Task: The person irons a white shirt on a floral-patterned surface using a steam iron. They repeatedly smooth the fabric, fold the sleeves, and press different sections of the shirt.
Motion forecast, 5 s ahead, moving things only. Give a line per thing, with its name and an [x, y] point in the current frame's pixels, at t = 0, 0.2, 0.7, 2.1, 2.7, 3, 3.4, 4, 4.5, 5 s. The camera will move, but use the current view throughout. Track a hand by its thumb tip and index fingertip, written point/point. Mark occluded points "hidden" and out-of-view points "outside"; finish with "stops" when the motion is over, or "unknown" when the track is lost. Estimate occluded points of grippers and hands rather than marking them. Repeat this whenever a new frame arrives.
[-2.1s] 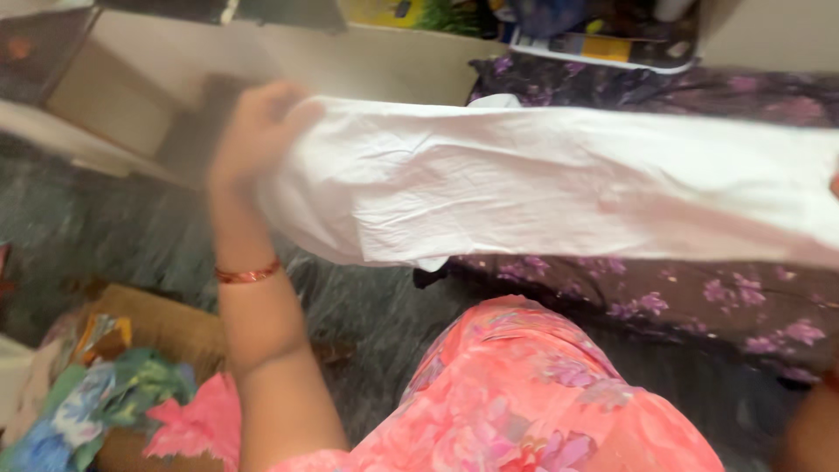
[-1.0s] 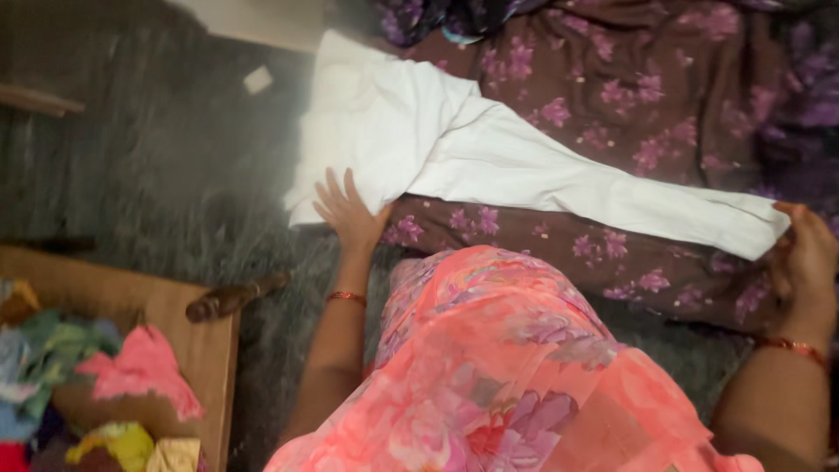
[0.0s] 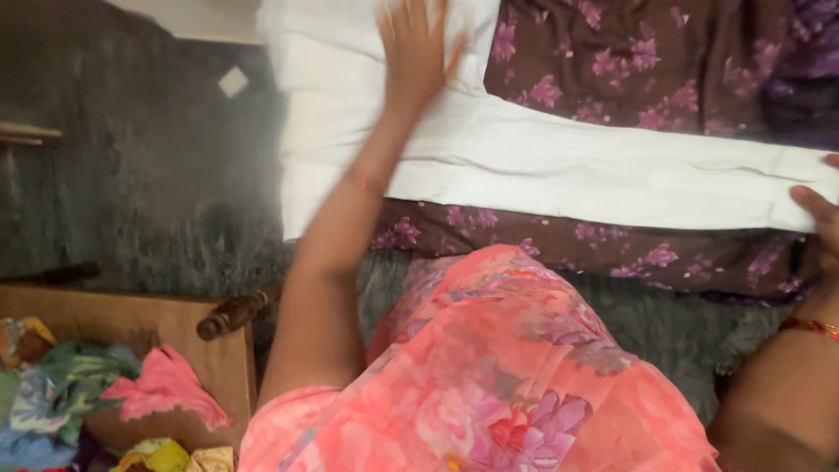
white long-sleeved shirt: [452, 131] [461, 114] [433, 119] [409, 119] [413, 108] [416, 102] [431, 94] [424, 88] [436, 88] [423, 86]
left hand: [465, 88]/[446, 64] [441, 179]/[436, 168] [406, 192]/[404, 190] [492, 159]/[493, 126] [523, 198]/[532, 167] [523, 217]/[534, 200] [531, 209]/[530, 205] [510, 179]/[499, 111] [500, 174]/[484, 116] [484, 181]/[473, 106]
right hand: [793, 195]/[814, 169] [779, 201]/[811, 176] [745, 221]/[759, 200] [516, 177]/[535, 147] [543, 203]/[582, 158] [565, 180]/[584, 152] [548, 186]/[565, 122] [608, 183]/[633, 142] [563, 165]/[581, 130] [569, 148]/[603, 117]

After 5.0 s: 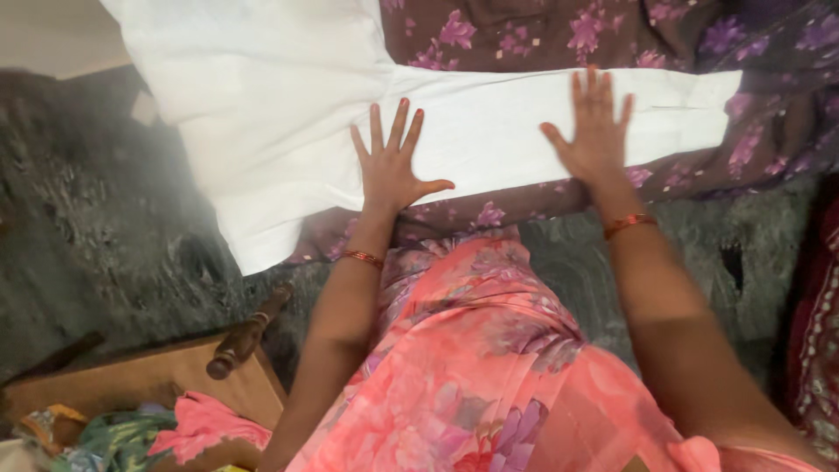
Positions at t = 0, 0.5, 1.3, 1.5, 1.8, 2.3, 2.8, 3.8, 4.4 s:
white long-sleeved shirt: [354, 98] [338, 131] [271, 165] [268, 156] [267, 155] [271, 145] [297, 130] [310, 131] [232, 157]
left hand: [452, 189]/[417, 108] [440, 194]/[409, 137] [441, 143]/[446, 142] [443, 142]/[442, 139] [453, 149]/[450, 140] [451, 132]/[458, 116] [486, 228]/[485, 143] [470, 230]/[481, 151] [510, 191]/[512, 174]
right hand: [546, 122]/[583, 71] [559, 139]/[598, 93] [483, 249]/[477, 234] [481, 251]/[475, 236] [479, 249]/[473, 235] [473, 248]/[476, 237] [477, 183]/[498, 144] [545, 191]/[582, 156] [559, 181]/[591, 153]

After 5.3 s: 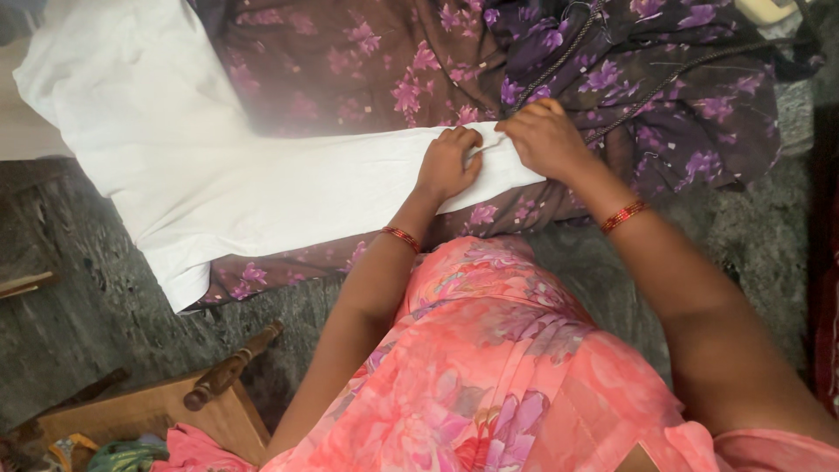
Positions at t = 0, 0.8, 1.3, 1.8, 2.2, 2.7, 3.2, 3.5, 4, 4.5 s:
left hand: [477, 154]/[476, 146] [479, 153]/[483, 146] [471, 155]/[481, 140] [483, 152]/[481, 141] [473, 165]/[470, 153] [468, 165]/[475, 154] [466, 167]/[475, 154] [474, 171]/[479, 161] [469, 156]/[468, 148] [470, 167]/[463, 130]
right hand: [514, 136]/[501, 131] [504, 148]/[502, 144] [516, 122]/[509, 118] [498, 150]/[494, 134] [516, 154]/[502, 148] [505, 157]/[491, 146] [497, 147]/[489, 145] [496, 150]/[490, 146] [483, 156]/[478, 142] [481, 161]/[478, 132]

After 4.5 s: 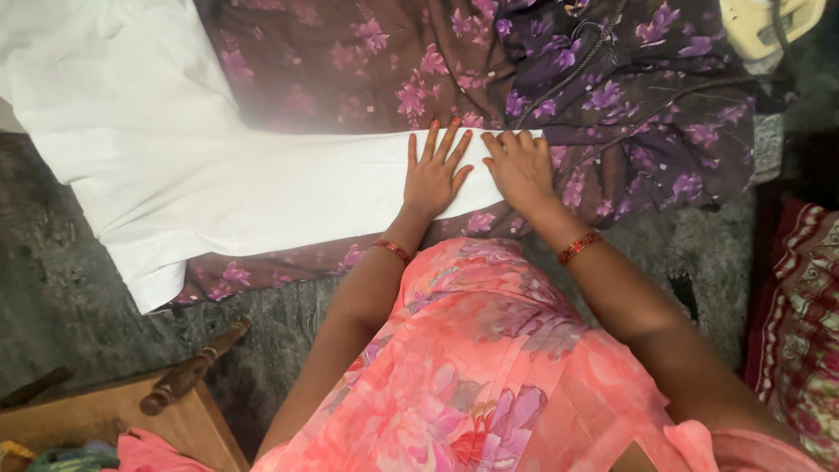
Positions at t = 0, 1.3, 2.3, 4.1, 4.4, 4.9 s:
white long-sleeved shirt: [212, 161] [207, 185] [270, 95] [264, 173] [297, 141] [305, 127]
black and silver iron: hidden hidden outside hidden [601, 248] [360, 182]
left hand: [472, 168]/[470, 131] [295, 151]/[258, 109] [567, 125]/[538, 127] [467, 207]/[468, 165] [376, 186]/[366, 159] [290, 208]/[283, 194]
right hand: [484, 163]/[484, 135] [507, 178]/[510, 146] outside [739, 240]/[751, 239] [566, 257]/[581, 244] [348, 197]/[361, 181]

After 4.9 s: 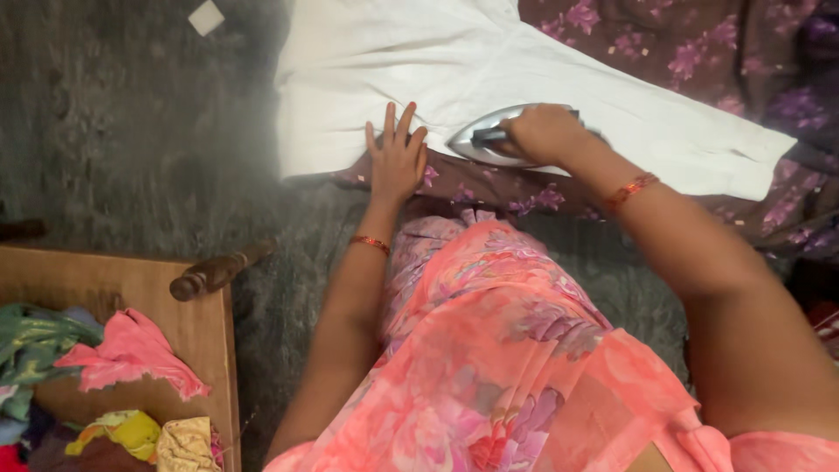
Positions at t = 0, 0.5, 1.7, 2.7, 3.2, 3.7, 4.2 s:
white long-sleeved shirt: [478, 59] [483, 62] [466, 60] [460, 61] [456, 62] [458, 61] [451, 60]
black and silver iron: [518, 135] [521, 137] [603, 134] [510, 112] [557, 92] [498, 112] [523, 92]
left hand: [426, 143]/[424, 126] [429, 142]/[417, 127] [426, 141]/[409, 109] [442, 155]/[392, 106] stops
right hand: [501, 148]/[515, 135] [492, 151]/[514, 145] [592, 130]/[617, 127] [498, 106]/[525, 105] [543, 81]/[566, 82] [480, 115]/[508, 112] [510, 74]/[539, 82]

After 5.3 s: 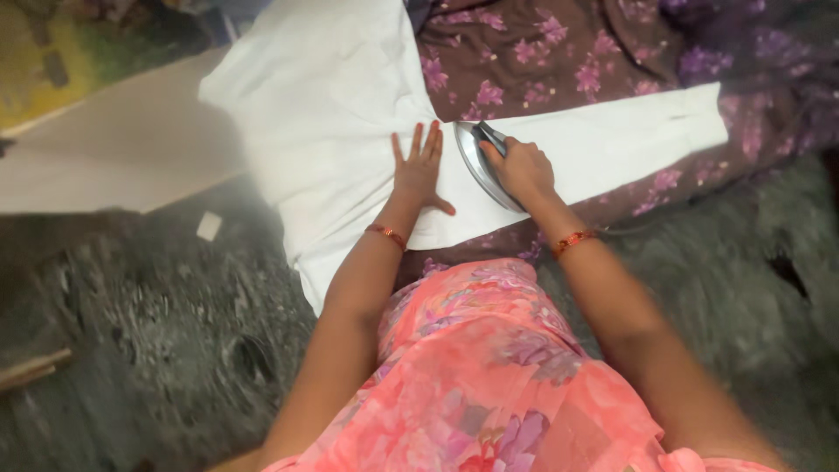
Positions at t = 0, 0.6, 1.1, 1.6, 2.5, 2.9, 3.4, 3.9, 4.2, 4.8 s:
white long-sleeved shirt: [400, 144] [394, 142] [409, 147] [403, 142] [412, 143] [416, 148] [436, 99] [436, 99] [445, 68] [432, 57]
black and silver iron: [493, 164] [539, 157] [483, 172] [516, 149] [590, 143] [582, 137] [576, 148] [497, 75] [530, 78] [544, 78]
left hand: [448, 219]/[438, 132] [446, 227]/[426, 137] [433, 235]/[423, 142] [435, 236]/[421, 143] [436, 237]/[429, 146] [461, 199]/[433, 144] [574, 151]/[565, 132] [472, 108]/[477, 77] [501, 111]/[508, 87] [520, 107]/[522, 89]
right hand: [485, 146]/[507, 155] [550, 125]/[547, 147] [503, 146]/[491, 158] [528, 159]/[548, 134] [581, 142]/[603, 133] [560, 172]/[568, 171] [532, 237]/[541, 231] [586, 181]/[587, 183] [618, 128]/[612, 118] [614, 113]/[603, 107]

